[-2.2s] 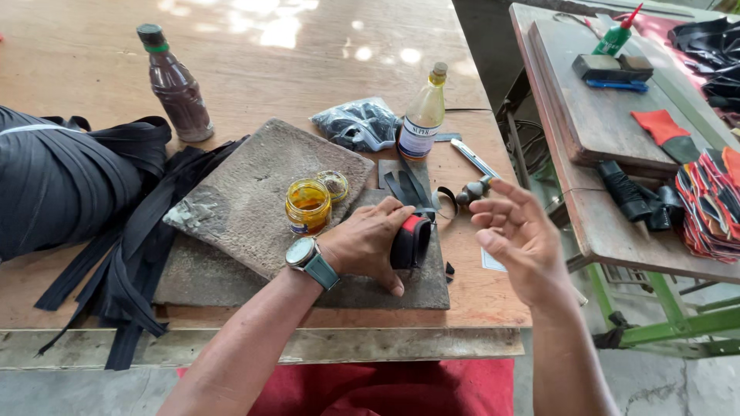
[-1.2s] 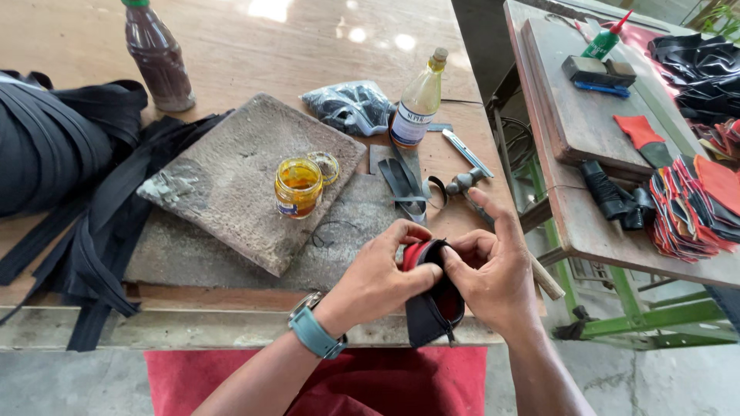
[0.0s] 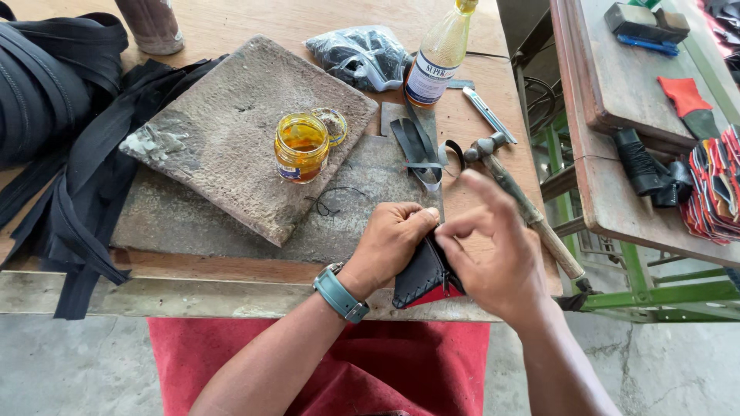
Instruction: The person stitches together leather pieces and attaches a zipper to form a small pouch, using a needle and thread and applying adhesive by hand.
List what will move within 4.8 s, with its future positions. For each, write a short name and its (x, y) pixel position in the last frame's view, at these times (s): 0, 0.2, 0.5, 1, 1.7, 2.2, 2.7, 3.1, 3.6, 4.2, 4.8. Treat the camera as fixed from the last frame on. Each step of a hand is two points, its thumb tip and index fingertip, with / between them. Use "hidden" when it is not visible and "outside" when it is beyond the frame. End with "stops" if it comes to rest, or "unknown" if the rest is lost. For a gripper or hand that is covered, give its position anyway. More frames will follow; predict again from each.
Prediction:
black and red leather zipper pouch: (425, 277) (431, 282) (422, 279) (432, 281) (428, 295) (420, 288) (426, 287) (427, 288) stops
left hand: (434, 213)/(436, 231) (437, 228)/(435, 235) (427, 225)/(431, 238) (430, 228)/(435, 237) (443, 241)/(436, 260) (439, 236)/(434, 254) (434, 238)/(435, 252) (432, 239)/(429, 254) (432, 241)/(432, 250) (433, 240)/(428, 254) (437, 239)/(428, 255)
right hand: (441, 240)/(471, 170) (449, 247)/(473, 176) (439, 270)/(473, 173) (466, 268)/(461, 221) (474, 306)/(450, 264) (467, 308)/(443, 269) (394, 161)/(330, 132) (344, 143)/(296, 145) (343, 150)/(299, 147) (384, 159)/(323, 144) (470, 292)/(485, 228)

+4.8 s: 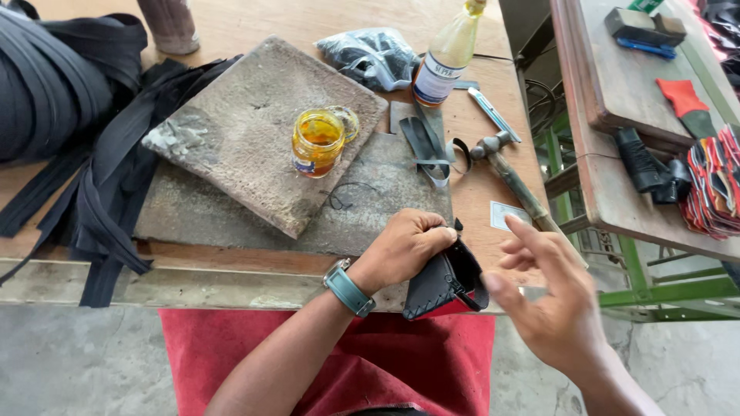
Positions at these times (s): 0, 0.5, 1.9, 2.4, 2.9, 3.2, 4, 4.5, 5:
black and red leather zipper pouch: (446, 284) (444, 290) (436, 345) (400, 384) (385, 376) (387, 383) outside (410, 408) (411, 392)
left hand: (450, 234)/(441, 251) (458, 239)/(452, 256) (439, 290)/(430, 304) (392, 342)/(409, 333) (372, 339)/(391, 337) (379, 377)/(388, 328) outside/(394, 387) (385, 364)/(399, 368) (383, 367)/(398, 350)
right hand: (485, 284)/(499, 223) (488, 294)/(471, 257) (487, 347)/(496, 267) (429, 349)/(450, 291) (413, 343)/(435, 296) (414, 350)/(437, 312) (420, 397)/(438, 365) (428, 355)/(450, 327) (424, 333)/(442, 307)

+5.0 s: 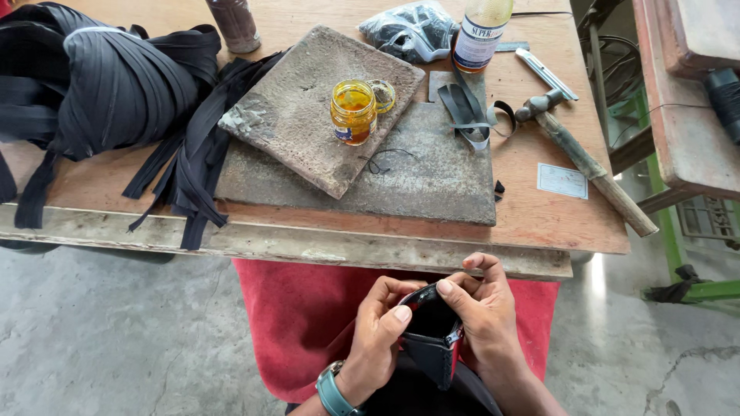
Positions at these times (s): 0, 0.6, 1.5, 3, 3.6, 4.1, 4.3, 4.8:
black and red leather zipper pouch: (431, 334) (403, 338) (357, 329) (378, 322) (392, 327) (402, 330) stops
left hand: (402, 308)/(417, 296) (378, 290)/(389, 296) (337, 283)/(351, 295) (361, 267)/(376, 279) (376, 267)/(391, 280) (389, 267)/(404, 282) (395, 268)/(409, 280) (397, 266)/(413, 280)
right hand: (446, 285)/(465, 262) (439, 282)/(457, 231) (346, 166)/(345, 120) (428, 329)/(388, 282) (436, 332)/(405, 284) (451, 323)/(417, 290) (448, 348)/(423, 315) (450, 344)/(419, 312)

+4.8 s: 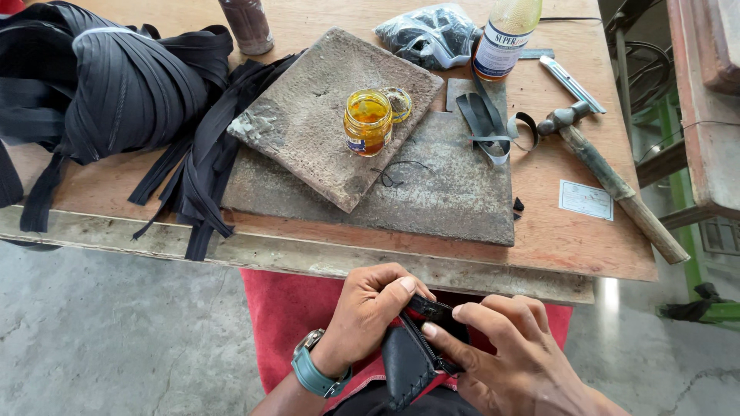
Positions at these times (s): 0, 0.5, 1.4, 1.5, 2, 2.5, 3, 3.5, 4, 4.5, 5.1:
left hand: (410, 283)/(426, 298) (411, 278)/(422, 295) (410, 280)/(423, 293) (411, 282)/(424, 293) (412, 278)/(421, 293) (412, 287)/(418, 292) (425, 285)/(431, 296) (428, 287)/(433, 296) (431, 282)/(436, 294) stops
right hand: (464, 370)/(432, 336) (473, 365)/(430, 326) (479, 358)/(447, 307) (478, 364)/(435, 310) (452, 362)/(445, 329) (459, 347)/(454, 306) (470, 359)/(443, 322) (485, 346)/(455, 329) (477, 354)/(457, 337) (478, 351)/(447, 313) (467, 360)/(442, 326)

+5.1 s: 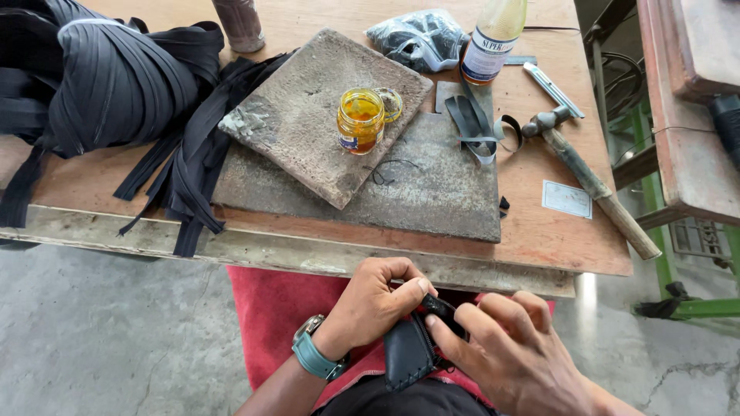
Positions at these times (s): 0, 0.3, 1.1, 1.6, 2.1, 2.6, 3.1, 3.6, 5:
black and red leather zipper pouch: (415, 343) (418, 338) (412, 338) (441, 304) (448, 176) (422, 181) stops
glue-crusted yellow jar lid: (390, 104) (390, 104) (390, 104) (390, 104) (390, 104) (390, 104) (390, 104) (376, 87) (367, 90)
left hand: (425, 280)/(429, 292) (421, 279)/(426, 289) (421, 277)/(427, 291) (440, 244)/(448, 255) (486, 165)/(435, 110) (332, 158)/(288, 104) (364, 170)/(301, 81) (364, 93)/(355, 54) (370, 99)/(349, 50)
right hand: (457, 351)/(434, 318) (482, 342)/(446, 309) (459, 344)/(431, 308) (564, 284)/(567, 248) (552, 133)/(559, 90) (380, 131)/(385, 72) (397, 95)/(393, 53) (387, 60)/(387, 37) outside

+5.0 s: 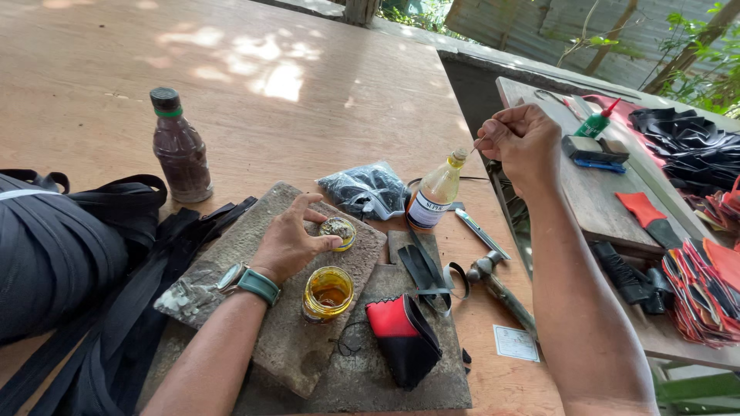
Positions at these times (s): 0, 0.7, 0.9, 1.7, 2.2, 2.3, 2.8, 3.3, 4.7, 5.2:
small glass jar of amber glue: (328, 295) (328, 295) (328, 295) (328, 295) (328, 295) (328, 295) (328, 295) (328, 295) (371, 370) outside
glue-crusted yellow jar lid: (336, 233) (338, 233) (338, 232) (339, 231) (338, 230) (339, 230) (337, 230) (336, 231) (451, 377) outside
long thin needle: (472, 150) (466, 144) (466, 143) (464, 144) (463, 143) (463, 144) (468, 136) hidden (604, 192) (604, 192)
left hand: (341, 244)/(318, 195) (342, 243)/(322, 201) (342, 243)/(323, 201) (342, 242)/(324, 203) (343, 242)/(324, 201) (343, 242)/(324, 201) (341, 242)/(321, 202) (345, 242)/(319, 199) outside/(402, 326) outside/(434, 407)
right hand: (488, 120)/(495, 118) (472, 126)/(480, 124) (467, 123)/(479, 128) (468, 127)/(478, 129) (464, 128)/(478, 132) (464, 129)/(479, 132) (464, 137)/(478, 122) (458, 141)/(493, 86) outside/(380, 328) outside/(440, 411)

